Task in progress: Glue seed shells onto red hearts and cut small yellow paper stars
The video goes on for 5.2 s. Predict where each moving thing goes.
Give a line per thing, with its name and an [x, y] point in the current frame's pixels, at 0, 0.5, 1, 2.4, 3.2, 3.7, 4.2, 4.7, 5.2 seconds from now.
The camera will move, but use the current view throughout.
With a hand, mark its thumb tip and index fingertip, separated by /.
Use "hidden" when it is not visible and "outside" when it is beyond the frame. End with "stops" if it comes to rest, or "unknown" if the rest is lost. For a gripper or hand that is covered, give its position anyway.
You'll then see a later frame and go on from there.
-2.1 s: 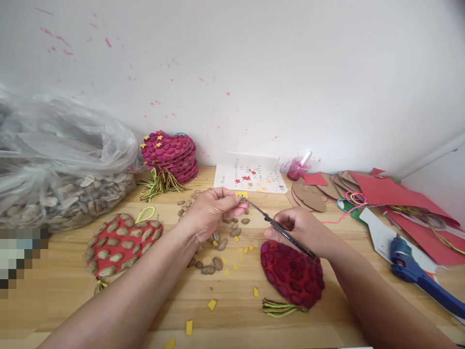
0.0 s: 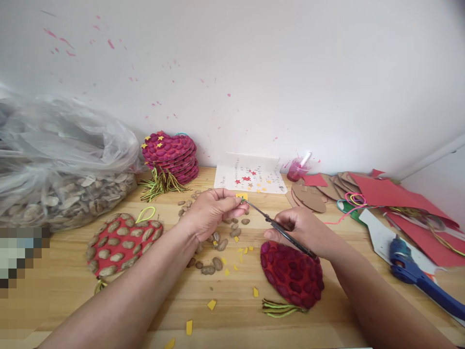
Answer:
black-handled scissors: [276, 225] [276, 225] [275, 224] [276, 224] [274, 224] [284, 208] [285, 209] [282, 208] [281, 229]
small yellow paper star cutout: [242, 197] [242, 197] [242, 197] [242, 198] [258, 235] [262, 215] [262, 212] [255, 213] [242, 208]
left hand: [243, 200]/[239, 201] [242, 200]/[238, 201] [241, 200]/[238, 201] [240, 200]/[237, 201] [258, 244]/[257, 241] [262, 221]/[258, 218] [268, 216]/[260, 218] [258, 216]/[250, 216] [244, 209]/[237, 209]
right hand: [266, 236]/[290, 237] [266, 236]/[292, 236] [266, 235]/[291, 236] [267, 236]/[291, 233] [262, 242]/[266, 241] [264, 220]/[268, 221] [262, 216]/[268, 220] [266, 220]/[272, 226] [275, 248]/[291, 244]

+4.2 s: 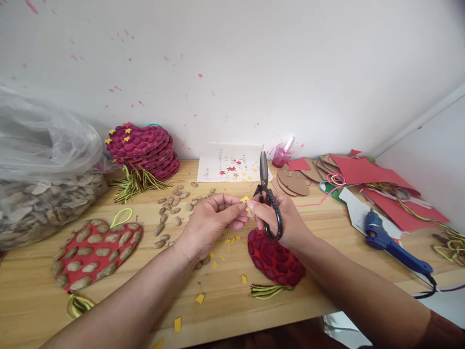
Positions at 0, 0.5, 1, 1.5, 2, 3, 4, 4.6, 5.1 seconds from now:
black-handled scissors: [267, 196] [265, 195] [266, 216] [266, 217] [266, 221] [264, 223] stops
small yellow paper star cutout: [245, 202] [238, 204] [224, 199] [222, 201] [224, 206] stops
left hand: [250, 205]/[243, 208] [240, 206]/[234, 207] [226, 200]/[219, 201] [226, 201]/[219, 201] [227, 208]/[220, 206] stops
right hand: [245, 205]/[252, 209] [249, 209]/[256, 214] [260, 235]/[276, 229] [260, 233]/[278, 225] [260, 238]/[279, 229] [257, 239]/[278, 230] stops

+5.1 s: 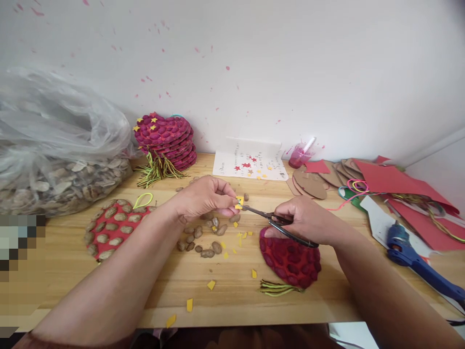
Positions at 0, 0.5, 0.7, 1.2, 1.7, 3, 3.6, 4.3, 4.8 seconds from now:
black-handled scissors: [277, 221] [276, 220] [275, 219] [278, 215] [280, 220] [278, 219] [277, 218] [277, 218] [281, 197]
right hand: [269, 235]/[291, 230] [269, 234]/[288, 231] [267, 234]/[285, 233] [273, 232]/[295, 225] [273, 235]/[294, 228] [269, 235]/[294, 228] [267, 234]/[293, 227] [269, 232]/[294, 228] [267, 210]/[278, 216]

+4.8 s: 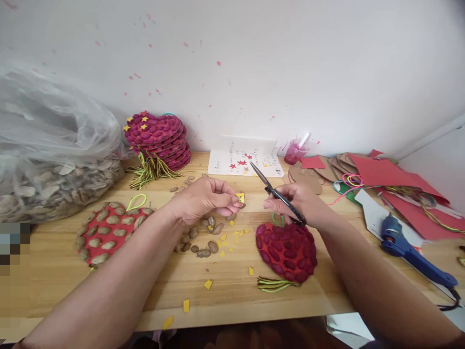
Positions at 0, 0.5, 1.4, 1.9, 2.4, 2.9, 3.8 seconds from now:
black-handled scissors: [276, 194] [269, 197] [269, 209] stops
small yellow paper star cutout: [240, 198] [253, 208] [232, 174] [234, 179] stops
left hand: [244, 201]/[236, 201] [256, 213]/[248, 212] [235, 178]/[228, 180] [240, 182]/[232, 185] [239, 183]/[233, 186] [237, 183]/[233, 186] [235, 185]/[233, 186]
right hand: [262, 208]/[275, 212] [254, 215]/[258, 214] [257, 219]/[280, 219] [259, 220]/[275, 224] [260, 220]/[278, 223] [260, 219]/[280, 223] [261, 219]/[282, 222]

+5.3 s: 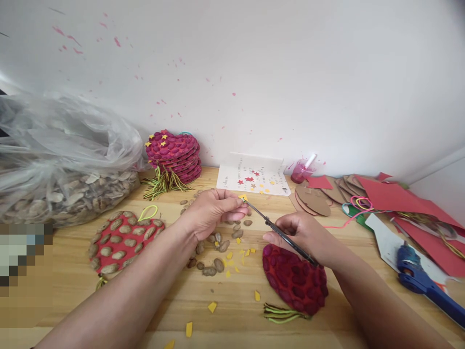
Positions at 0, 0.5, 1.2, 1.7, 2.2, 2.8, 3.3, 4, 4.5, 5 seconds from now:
black-handled scissors: [278, 230] [278, 230] [278, 231] [278, 230] [277, 229] [278, 229] [277, 230] [276, 228] [279, 221] [276, 222]
small yellow paper star cutout: [243, 198] [243, 198] [244, 199] [243, 197] [243, 197] [243, 197] [243, 197] [243, 196] [241, 196] [261, 235]
left hand: [245, 202]/[242, 203] [246, 202]/[243, 203] [244, 202]/[242, 204] [243, 202]/[243, 203] [242, 202]/[243, 203] [242, 202]/[243, 203] [244, 201]/[244, 203] [244, 201]/[242, 202] [247, 200]/[240, 202] [258, 245]/[259, 243]
right hand: [267, 240]/[290, 243] [266, 241]/[288, 244] [266, 240]/[290, 244] [267, 239]/[287, 244] [267, 240]/[286, 244] [268, 240]/[288, 243] [267, 240]/[288, 244] [267, 238]/[290, 242] [270, 234]/[285, 236] [264, 239]/[267, 240]

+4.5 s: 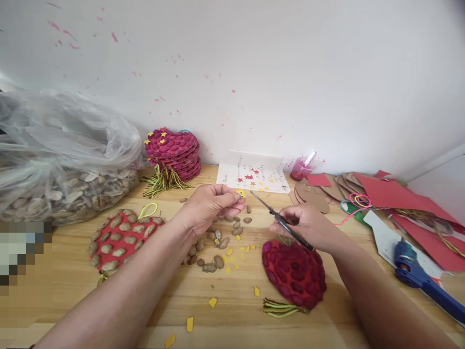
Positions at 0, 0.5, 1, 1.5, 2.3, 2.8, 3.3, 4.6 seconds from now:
black-handled scissors: [279, 218] [275, 219] [285, 206] [288, 204] [284, 206] [283, 229] hidden [282, 235]
small yellow paper star cutout: [240, 194] [261, 233] [265, 216] [267, 212] [261, 211] [245, 206] [244, 207] [244, 214]
left hand: [246, 198]/[240, 200] [258, 242]/[258, 240] [264, 211]/[262, 215] [273, 218]/[263, 214] [264, 211]/[255, 214] [249, 206]/[240, 207] [247, 206]/[240, 207] [250, 215]/[240, 214]
right hand: [270, 231]/[285, 233] [264, 236]/[267, 237] [265, 219]/[271, 219] [265, 214]/[272, 216] [266, 216]/[270, 222] [276, 244]/[285, 248] unknown

